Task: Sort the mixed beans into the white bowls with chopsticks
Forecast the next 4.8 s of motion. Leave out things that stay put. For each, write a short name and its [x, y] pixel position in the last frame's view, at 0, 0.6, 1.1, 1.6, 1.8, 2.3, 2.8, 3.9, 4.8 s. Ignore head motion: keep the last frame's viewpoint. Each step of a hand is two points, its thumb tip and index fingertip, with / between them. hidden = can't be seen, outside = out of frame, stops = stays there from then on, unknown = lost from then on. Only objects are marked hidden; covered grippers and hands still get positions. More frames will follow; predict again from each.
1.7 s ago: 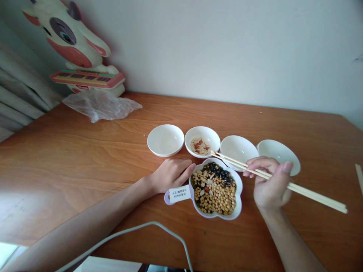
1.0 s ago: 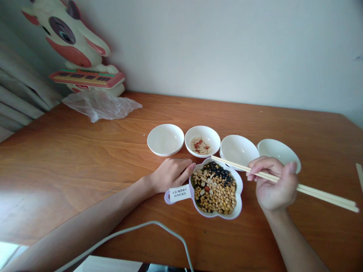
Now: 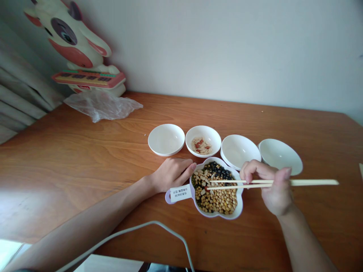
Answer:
pair of wooden chopsticks: [273, 184] [269, 184] [292, 182] [285, 179] [283, 178] [286, 181] [289, 183] [277, 186] [289, 182]
right hand: [292, 170]/[251, 186] [271, 169]/[242, 189] [327, 166]/[263, 177] [310, 165]/[253, 169] [303, 163]/[251, 168] [298, 162]/[252, 169] [308, 166]/[257, 183] [267, 170]/[247, 187] [312, 166]/[260, 174]

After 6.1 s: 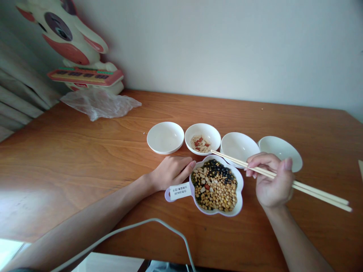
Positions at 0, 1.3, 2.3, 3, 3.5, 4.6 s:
pair of wooden chopsticks: [281, 179] [264, 190] [258, 193] [285, 187] [285, 187] [265, 191]
right hand: [290, 159]/[251, 169] [266, 180]/[234, 186] [246, 180]/[225, 186] [295, 170]/[248, 171] [292, 169]/[247, 170] [262, 181]/[233, 188]

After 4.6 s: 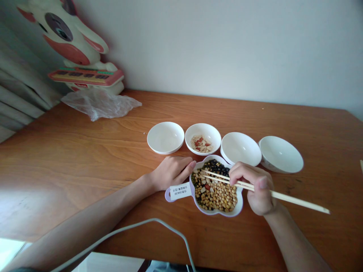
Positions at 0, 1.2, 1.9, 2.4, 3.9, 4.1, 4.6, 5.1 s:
pair of wooden chopsticks: [265, 191] [290, 188] [279, 180] [274, 180] [269, 187] [274, 189] [269, 187] [264, 189]
right hand: [263, 182]/[233, 188] [307, 172]/[253, 174] [284, 163]/[245, 169] [278, 162]/[242, 168] [283, 181]/[239, 184] [287, 183]/[243, 185] [287, 180]/[242, 187] [264, 178]/[234, 187]

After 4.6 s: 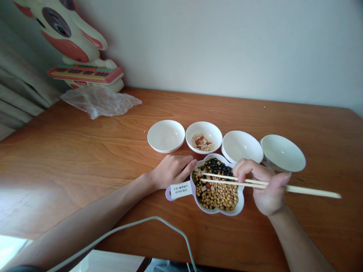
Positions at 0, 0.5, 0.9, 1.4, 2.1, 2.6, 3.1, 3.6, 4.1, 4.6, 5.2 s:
pair of wooden chopsticks: [272, 186] [267, 188] [284, 188] [285, 181] [283, 182] [268, 185] [270, 187] [280, 188] [268, 186] [269, 190] [286, 193]
right hand: [292, 179]/[244, 186] [267, 177]/[236, 186] [290, 172]/[245, 183] [300, 166]/[249, 168] [291, 162]/[248, 169] [282, 174]/[238, 184] [266, 171]/[236, 186] [292, 174]/[244, 185] [270, 171]/[236, 184] [274, 179]/[238, 187] [299, 179]/[248, 185]

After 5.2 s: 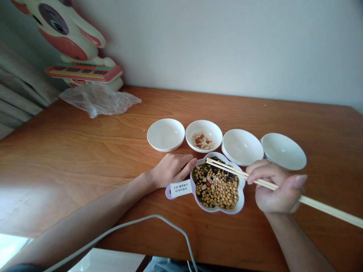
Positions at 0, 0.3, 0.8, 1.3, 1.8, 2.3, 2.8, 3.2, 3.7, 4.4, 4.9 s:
pair of wooden chopsticks: [287, 192] [290, 186] [282, 182] [282, 183] [284, 187] [264, 192] [269, 191] [263, 191] [267, 191] [290, 187] [287, 186]
right hand: [300, 178]/[249, 183] [310, 171]/[254, 171] [290, 163]/[248, 167] [285, 163]/[247, 168] [286, 167]/[247, 172] [264, 184]/[232, 187] [269, 180]/[235, 187] [262, 183]/[235, 187] [252, 174]/[234, 186] [297, 165]/[256, 174] [287, 162]/[251, 171]

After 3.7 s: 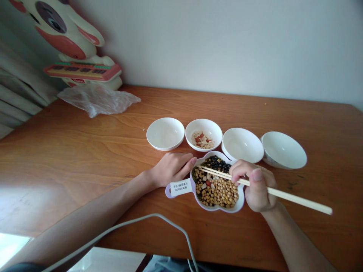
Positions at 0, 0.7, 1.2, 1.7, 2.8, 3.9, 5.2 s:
pair of wooden chopsticks: [267, 189] [289, 185] [287, 184] [287, 188] [261, 184] [290, 186] [275, 180]
right hand: [251, 172]/[234, 185] [297, 163]/[256, 172] [286, 160]/[251, 170] [286, 167]/[248, 177] [271, 174]/[235, 182] [316, 171]/[262, 175] [285, 162]/[254, 192]

